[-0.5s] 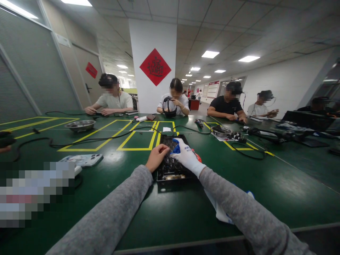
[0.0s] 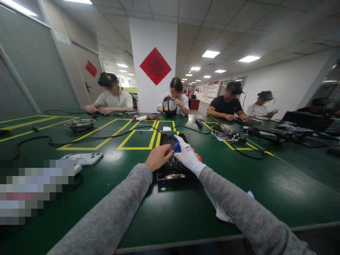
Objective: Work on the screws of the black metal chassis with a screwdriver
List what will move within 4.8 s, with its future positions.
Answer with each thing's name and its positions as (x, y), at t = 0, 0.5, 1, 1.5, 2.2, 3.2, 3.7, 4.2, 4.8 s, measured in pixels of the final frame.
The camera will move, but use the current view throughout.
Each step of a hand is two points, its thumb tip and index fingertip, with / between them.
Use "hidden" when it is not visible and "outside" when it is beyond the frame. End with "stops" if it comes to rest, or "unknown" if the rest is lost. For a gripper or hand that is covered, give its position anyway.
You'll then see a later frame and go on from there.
left hand: (173, 152)/(169, 155) (172, 150)/(170, 153) (170, 147)/(169, 151) (172, 148)/(171, 152) (169, 147)/(168, 150) (162, 150)/(159, 153) stops
right hand: (176, 153)/(175, 135) (175, 153)/(175, 138) (176, 146)/(174, 146) (174, 148)/(174, 148) (176, 149)/(175, 148) (171, 172)/(168, 171) (171, 174)/(168, 172) (166, 172)/(170, 170) (189, 139)/(187, 134)

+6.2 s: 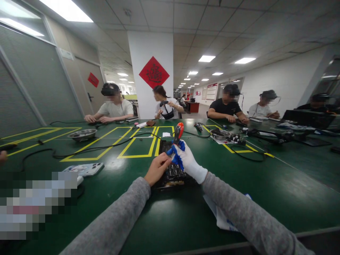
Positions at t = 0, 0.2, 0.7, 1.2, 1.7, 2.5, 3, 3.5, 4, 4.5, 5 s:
red and black handled screwdriver: (176, 141) (176, 147) (175, 151) (176, 150) (174, 153) (172, 152) (174, 151) (176, 151) (174, 151) stops
left hand: (170, 159)/(171, 164) (168, 160)/(169, 167) (170, 165)/(171, 170) (171, 167)/(173, 172) (171, 171)/(172, 172) stops
right hand: (175, 144)/(175, 143) (179, 145)/(173, 146) (178, 147)/(171, 148) (176, 149)/(172, 150) (174, 151)/(173, 152) (175, 151)/(170, 150) (176, 150)/(171, 148) (177, 149)/(172, 147) (176, 150)/(171, 150) stops

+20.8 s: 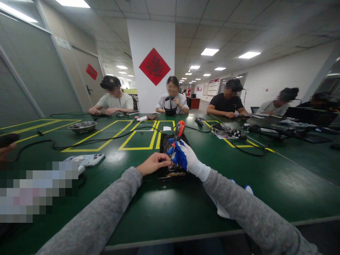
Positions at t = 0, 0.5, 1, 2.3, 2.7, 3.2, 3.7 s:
red and black handled screwdriver: (174, 144) (176, 143) (175, 144) (179, 146) (181, 145) (184, 146) (186, 144)
left hand: (172, 164)/(171, 167) (171, 163)/(170, 166) (171, 163)/(172, 167) (163, 154)/(162, 156) (163, 154)/(162, 156) (166, 157)/(164, 154) (167, 157)/(164, 158)
right hand: (177, 143)/(172, 141) (180, 141)/(174, 140) (180, 141)/(172, 140) (176, 151)/(174, 146) (179, 147)/(177, 145) (186, 140)/(183, 141) (187, 139)/(184, 139)

